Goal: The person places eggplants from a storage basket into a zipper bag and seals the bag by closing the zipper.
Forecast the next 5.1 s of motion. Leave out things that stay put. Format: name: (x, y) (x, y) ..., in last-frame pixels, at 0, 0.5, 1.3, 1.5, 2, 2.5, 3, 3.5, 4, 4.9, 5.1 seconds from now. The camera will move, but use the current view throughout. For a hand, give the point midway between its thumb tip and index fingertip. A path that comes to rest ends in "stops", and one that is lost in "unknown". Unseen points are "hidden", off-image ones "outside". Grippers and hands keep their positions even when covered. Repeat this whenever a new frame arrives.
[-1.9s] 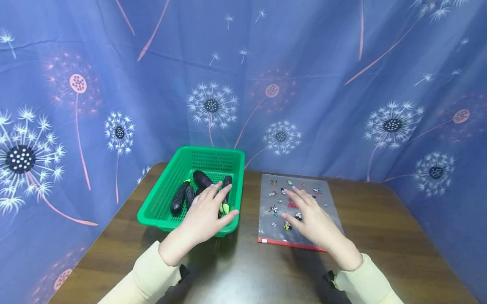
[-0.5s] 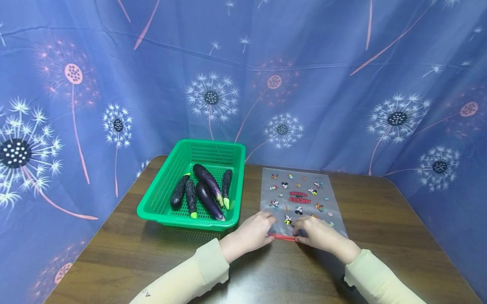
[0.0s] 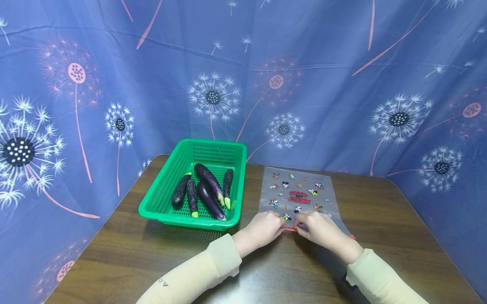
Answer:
clear zipper bag with red zip and cartoon print: (300, 201) (298, 200) (289, 200) (289, 199) (291, 197) (291, 201) stops
left hand: (287, 231) (286, 222) (280, 217) (281, 213) (286, 217) (261, 193) (221, 173) (203, 187) (214, 198) (212, 202) (211, 202)
right hand: (302, 230) (302, 225) (324, 216) (325, 212) stops

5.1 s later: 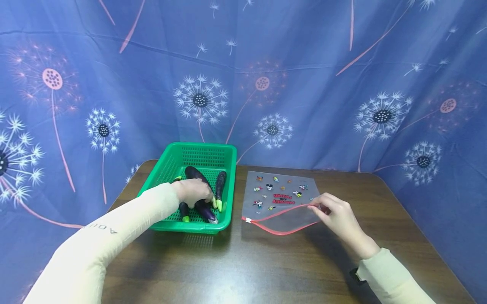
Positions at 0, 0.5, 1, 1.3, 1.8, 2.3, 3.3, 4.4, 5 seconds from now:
clear zipper bag with red zip and cartoon print: (281, 201) (282, 202) (281, 203) (282, 203) (281, 202) (280, 201) (278, 200) (275, 202) (274, 208)
glossy purple eggplant with pale stem: (204, 207) (202, 198) (205, 182) (207, 182) (216, 176) (241, 190) (273, 217) (291, 215) (291, 216)
left hand: (201, 205) (201, 198) (204, 184) (207, 185) (215, 179) (238, 193) (268, 219) (292, 222) (297, 226)
right hand: (316, 210) (317, 209) (317, 209) (318, 210) (318, 210) (318, 208) (313, 204) (309, 206) (305, 205)

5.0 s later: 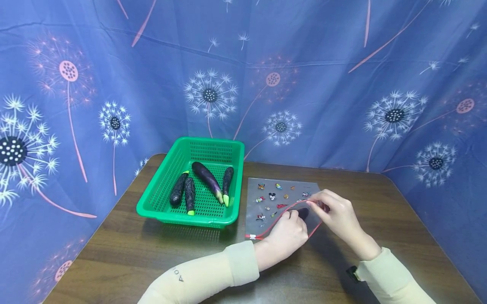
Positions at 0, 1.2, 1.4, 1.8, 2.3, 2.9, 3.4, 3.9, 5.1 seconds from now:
glossy purple eggplant with pale stem: (299, 214) (282, 211) stops
left hand: (305, 224) (297, 220) (298, 228) (292, 233) (274, 207) (235, 174) (204, 181) (193, 192) (194, 183)

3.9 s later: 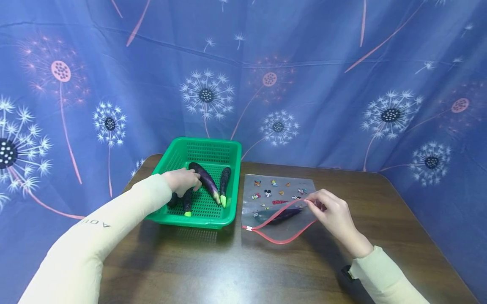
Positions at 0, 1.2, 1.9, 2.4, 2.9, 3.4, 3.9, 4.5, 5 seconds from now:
dark wrinkled eggplant with green stem: (187, 198) (191, 188) (201, 177) (219, 176) (242, 185) (257, 203) (269, 214) (281, 220) (291, 217)
left hand: (190, 193) (191, 184) (201, 177) (219, 177) (236, 185) (250, 204) (263, 216) (278, 223) (291, 226)

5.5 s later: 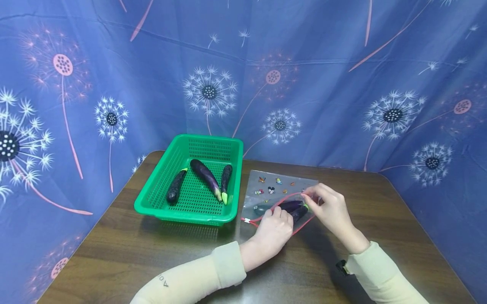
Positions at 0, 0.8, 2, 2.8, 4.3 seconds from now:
left hand: (290, 221) (289, 226) (235, 178) (192, 170) (185, 189)

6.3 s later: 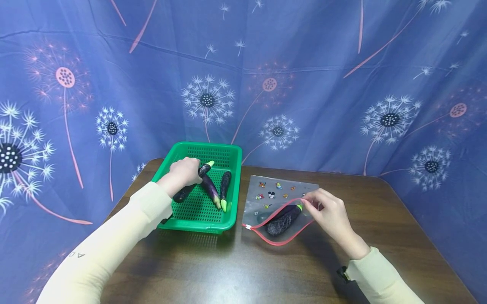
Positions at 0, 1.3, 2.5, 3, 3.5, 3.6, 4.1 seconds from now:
dark eggplant with thin green stem: (191, 182) (235, 200) (281, 219) (288, 221) (284, 221) stops
left hand: (204, 173) (248, 196) (297, 219) (298, 222) (292, 219) (294, 218) (297, 217)

